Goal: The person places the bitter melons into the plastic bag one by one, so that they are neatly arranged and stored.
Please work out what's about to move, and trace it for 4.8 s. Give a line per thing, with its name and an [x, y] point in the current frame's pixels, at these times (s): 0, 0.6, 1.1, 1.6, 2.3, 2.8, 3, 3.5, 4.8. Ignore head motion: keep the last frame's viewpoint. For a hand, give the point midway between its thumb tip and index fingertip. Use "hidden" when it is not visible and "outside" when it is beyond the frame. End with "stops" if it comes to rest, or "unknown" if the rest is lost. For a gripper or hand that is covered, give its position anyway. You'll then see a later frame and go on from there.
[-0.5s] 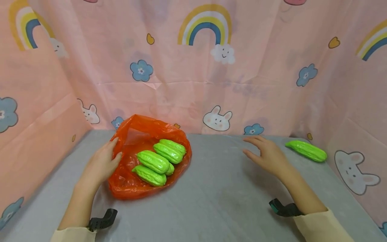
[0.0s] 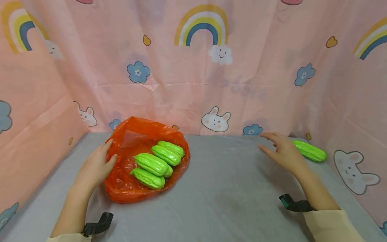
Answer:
green bitter melon: [308, 151] [308, 151] [308, 151] [308, 151] [305, 151] [304, 152] [303, 151] [301, 150] [277, 126]
right hand: [263, 141] [284, 138] [294, 140] [301, 144] [305, 147] [304, 149] [304, 149] [301, 147] [277, 123]

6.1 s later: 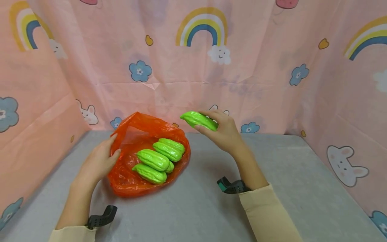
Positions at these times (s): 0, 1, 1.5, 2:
green bitter melon: [201, 121] [165, 129] [162, 137] [160, 142]
right hand: [202, 120] [167, 128] [164, 135] [162, 140]

